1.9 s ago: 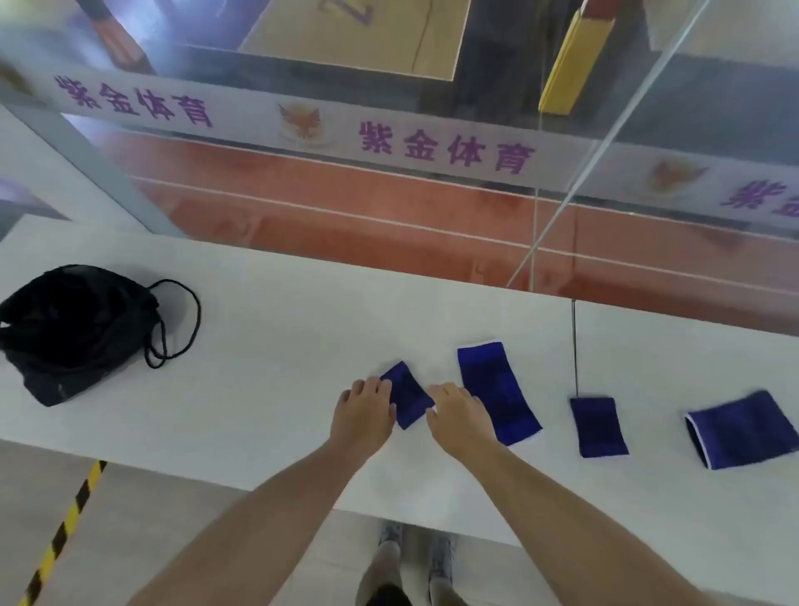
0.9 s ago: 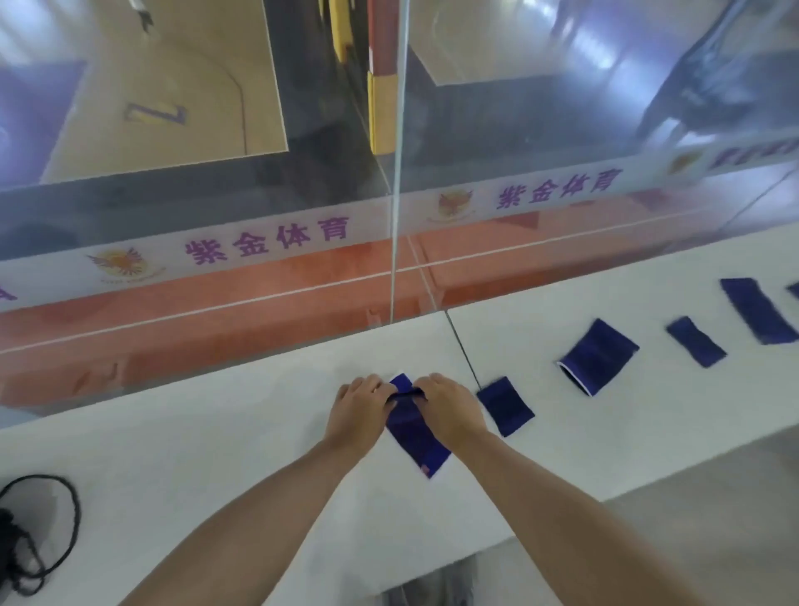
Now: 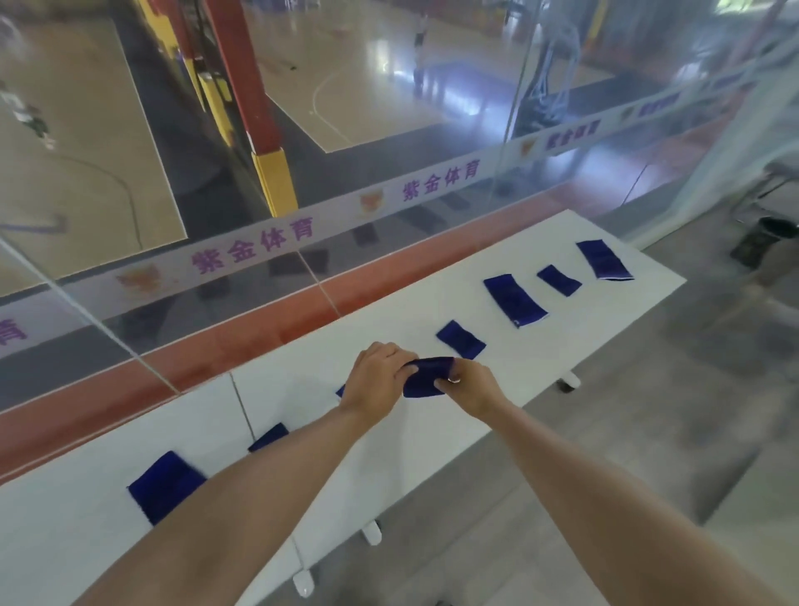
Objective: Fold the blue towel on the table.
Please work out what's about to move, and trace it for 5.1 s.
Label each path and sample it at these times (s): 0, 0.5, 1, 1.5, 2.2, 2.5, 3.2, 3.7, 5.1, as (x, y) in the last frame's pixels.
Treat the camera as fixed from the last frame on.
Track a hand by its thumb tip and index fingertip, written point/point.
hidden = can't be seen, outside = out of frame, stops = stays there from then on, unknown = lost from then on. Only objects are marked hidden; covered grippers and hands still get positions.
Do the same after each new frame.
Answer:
small blue cloth band: (427, 376) (478, 349) (435, 343) (338, 409) (278, 449) stops
small blue cloth band: (461, 339) (461, 339) (461, 339) (461, 339) (461, 339) (461, 339) (461, 339) (461, 339) (511, 260)
left hand: (408, 363)/(415, 359) (462, 328)/(458, 324) (416, 328)/(418, 331) (309, 409)/(310, 405) (250, 438)/(254, 441) (251, 443)/(249, 444) (355, 353)/(355, 357) (440, 330)/(440, 338) (497, 253)/(497, 255)
right hand: (441, 381)/(438, 376) (499, 364)/(497, 366) (456, 352)/(459, 354) (365, 409)/(368, 408) (299, 449)/(312, 457) (297, 448)/(309, 454) (403, 352)/(407, 358) (488, 320)/(492, 325) (528, 271)/(525, 276)

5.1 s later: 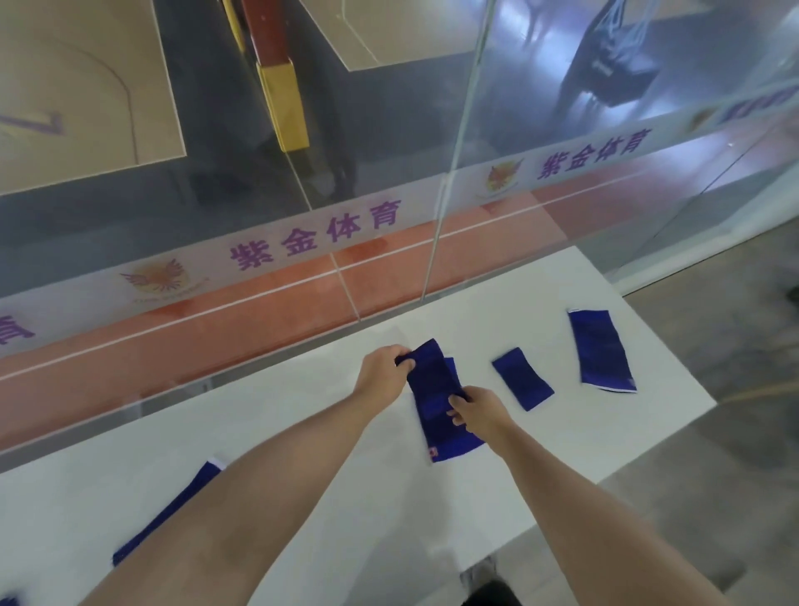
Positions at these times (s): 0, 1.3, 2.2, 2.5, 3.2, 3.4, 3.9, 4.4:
small blue cloth band: (431, 375) (522, 380) (451, 390) (320, 530) outside outside outside outside
left hand: (409, 361)/(412, 359) (506, 362)/(494, 355) (442, 405)/(442, 401) (295, 545)/(295, 541) outside outside outside outside
right hand: (454, 399)/(450, 403) (543, 383)/(554, 388) (466, 392)/(466, 397) (331, 525)/(329, 526) outside outside (47, 588)/(62, 564) outside

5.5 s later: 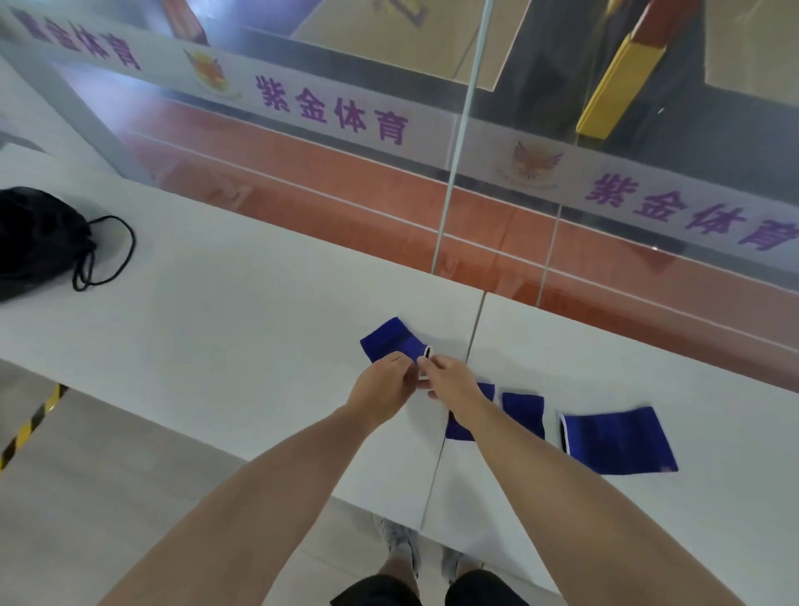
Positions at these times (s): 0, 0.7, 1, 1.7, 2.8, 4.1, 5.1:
large blue cloth with white trim: (395, 344) (592, 357) (657, 395) (615, 443) stops
left hand: (413, 368)/(407, 384) (550, 359)/(547, 357) (621, 393)/(612, 391) (584, 425)/(572, 415) outside outside outside
right hand: (421, 358)/(416, 373) (670, 343)/(652, 346) (764, 381)/(741, 374) (680, 429)/(683, 436) outside outside outside

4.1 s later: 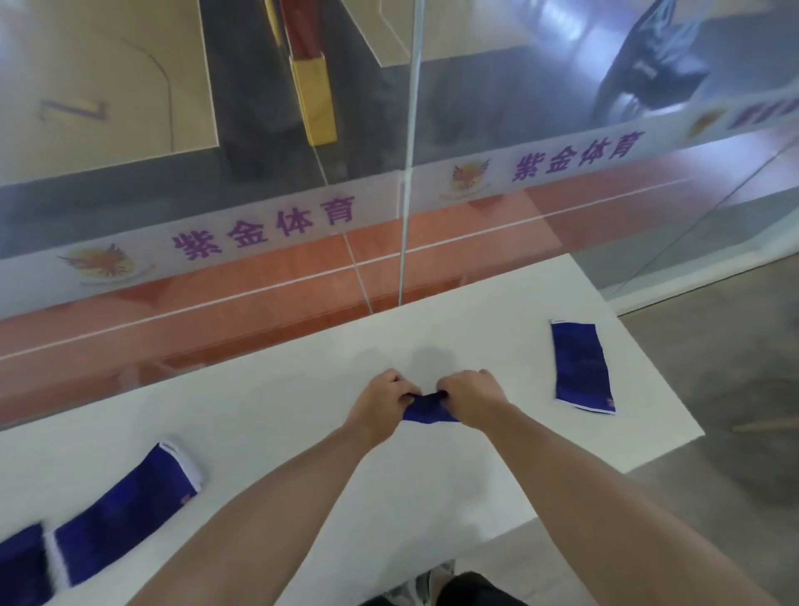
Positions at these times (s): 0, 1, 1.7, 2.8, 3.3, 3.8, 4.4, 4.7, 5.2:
large blue cloth with white trim: (427, 407) (588, 323) (594, 360) (510, 424) (305, 565) (195, 597) (156, 599) (151, 603) outside
left hand: (406, 396)/(419, 397) (586, 357)/(591, 355) (591, 388)/(565, 374) (485, 454)/(491, 440) outside outside outside outside outside
right hand: (452, 392)/(445, 396) (599, 313)/(585, 304) (614, 338)/(611, 317) (520, 389)/(516, 394) (313, 518)/(316, 515) (192, 542)/(202, 537) (194, 541)/(196, 526) (195, 537)/(190, 513) (201, 527)/(198, 531)

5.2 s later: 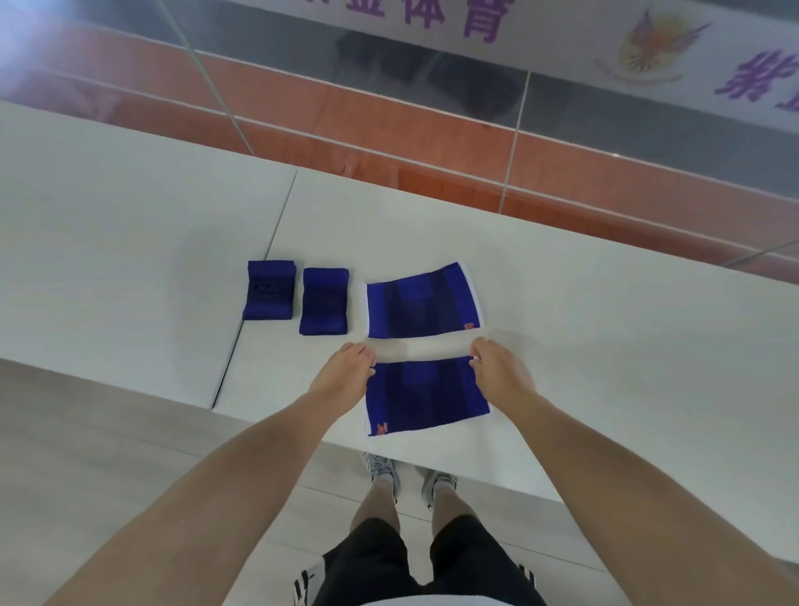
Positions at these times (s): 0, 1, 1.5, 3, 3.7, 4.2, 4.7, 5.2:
large blue cloth with white trim: (422, 304) (422, 304) (422, 304) (422, 304) (422, 304) (427, 299) (425, 294) (439, 282)
large blue cloth with white trim: (424, 395) (456, 369) (440, 378) (447, 392) (434, 397) stops
left hand: (368, 367)/(368, 368) (443, 418)/(449, 390) (401, 414)/(414, 386) (430, 400)/(439, 365) (396, 333)/(397, 321) (401, 313)/(390, 276) (401, 299)/(377, 293) (407, 262)/(407, 252)
right hand: (478, 359)/(479, 361) (500, 352)/(504, 351) (460, 394)/(460, 372) (451, 424)/(449, 408) (457, 327)/(452, 311) (449, 338)/(437, 310) (446, 328)/(443, 301) (470, 345)/(448, 315)

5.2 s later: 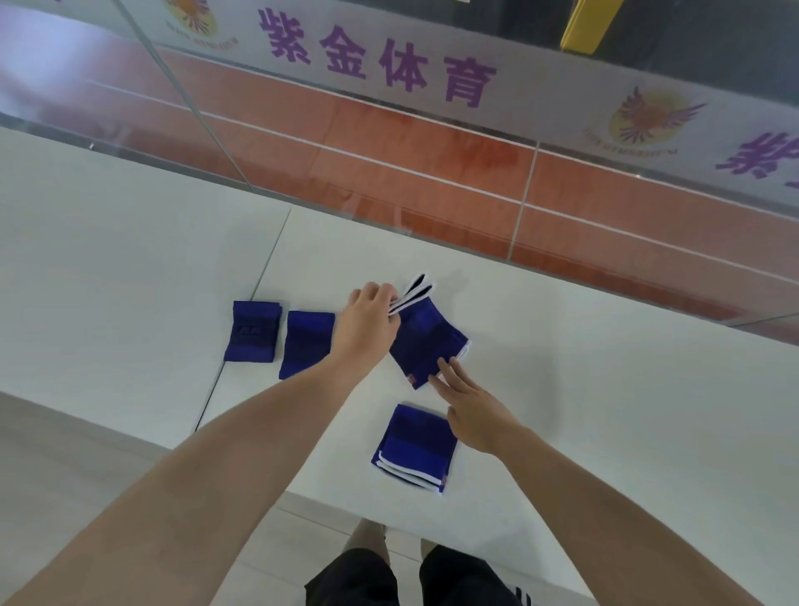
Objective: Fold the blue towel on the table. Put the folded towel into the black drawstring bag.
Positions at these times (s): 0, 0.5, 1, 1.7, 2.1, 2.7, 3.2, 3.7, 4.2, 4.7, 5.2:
large blue cloth with white trim: (424, 335) (429, 343) (418, 337) (422, 337) (416, 345) (429, 372) (421, 435) (419, 438) (374, 399) (113, 395) outside
large blue cloth with white trim: (416, 447) (416, 447) (416, 447) (416, 447) (416, 447) (416, 447) (416, 447) (416, 474) (376, 430) (125, 420) outside
left hand: (390, 314)/(391, 304) (413, 389)/(422, 374) (417, 375)/(421, 335) (408, 349)/(400, 311) (406, 351)/(392, 327) (411, 365)/(401, 350) (402, 440)/(388, 427) (400, 451)/(389, 422) (352, 422)/(338, 378) (29, 433)/(25, 410) outside
right hand: (453, 403)/(433, 369) (477, 418)/(456, 383) (442, 356)/(435, 325) (433, 351)/(435, 316) (430, 356)/(435, 306) (444, 376)/(451, 356) (439, 445)/(463, 430) (430, 447)/(441, 437) (382, 415)/(391, 392) (84, 418)/(77, 394) outside

